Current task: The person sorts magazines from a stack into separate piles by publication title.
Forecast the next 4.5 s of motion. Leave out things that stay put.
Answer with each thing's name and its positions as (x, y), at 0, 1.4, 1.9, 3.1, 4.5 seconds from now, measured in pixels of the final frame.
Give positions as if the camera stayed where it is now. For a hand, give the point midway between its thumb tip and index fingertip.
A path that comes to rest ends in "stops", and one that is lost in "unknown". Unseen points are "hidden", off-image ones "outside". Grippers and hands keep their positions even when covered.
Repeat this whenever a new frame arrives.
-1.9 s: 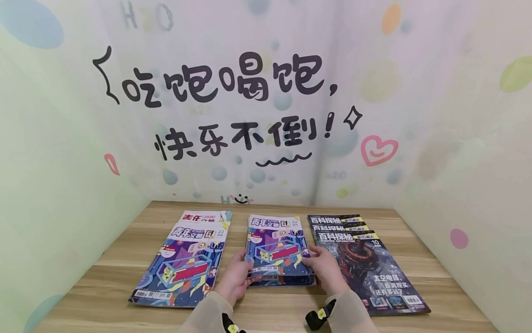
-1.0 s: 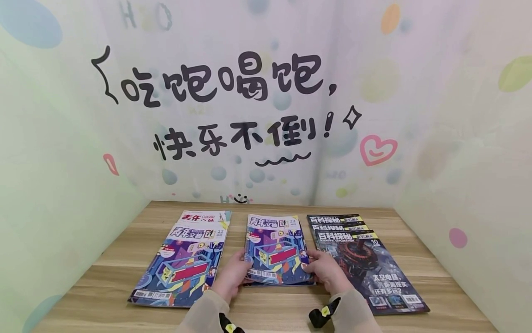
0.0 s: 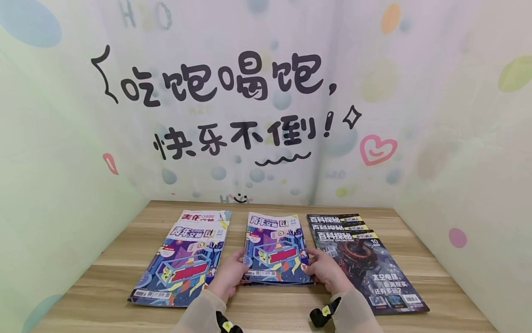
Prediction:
purple illustrated magazine: (276, 247) (253, 242) (220, 250) (181, 269) (176, 268)
left hand: (245, 257) (221, 253) (187, 260) (142, 281) (231, 253)
right hand: (305, 260) (283, 255) (249, 262) (201, 286) (253, 262)

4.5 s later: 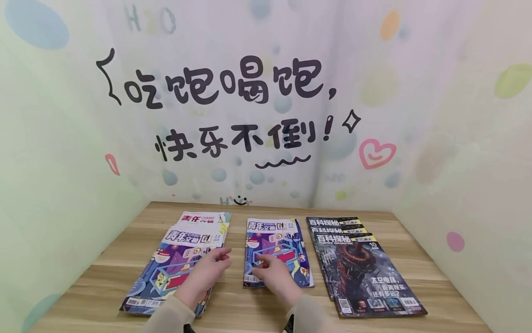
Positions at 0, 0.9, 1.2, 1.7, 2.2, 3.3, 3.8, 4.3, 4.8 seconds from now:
left hand: (230, 254) (250, 252) (251, 256) (251, 258) (251, 257) (243, 256) (248, 258) (244, 258) (242, 257)
right hand: (253, 263) (296, 253) (298, 254) stops

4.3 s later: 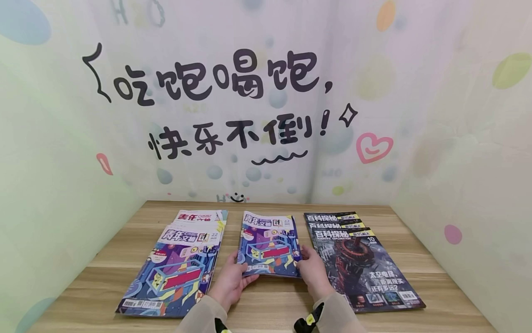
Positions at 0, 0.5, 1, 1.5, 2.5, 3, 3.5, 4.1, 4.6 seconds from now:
purple illustrated magazine: (270, 244) (270, 243) (270, 244) (269, 245) (268, 247) (269, 247) (269, 243) (243, 243) (206, 254)
left hand: (242, 256) (240, 255) (240, 255) (241, 255) (241, 257) (241, 258) (240, 254) (213, 254) (171, 268)
right hand: (301, 254) (299, 254) (297, 255) (298, 256) (297, 257) (298, 259) (298, 255) (276, 256) (239, 265)

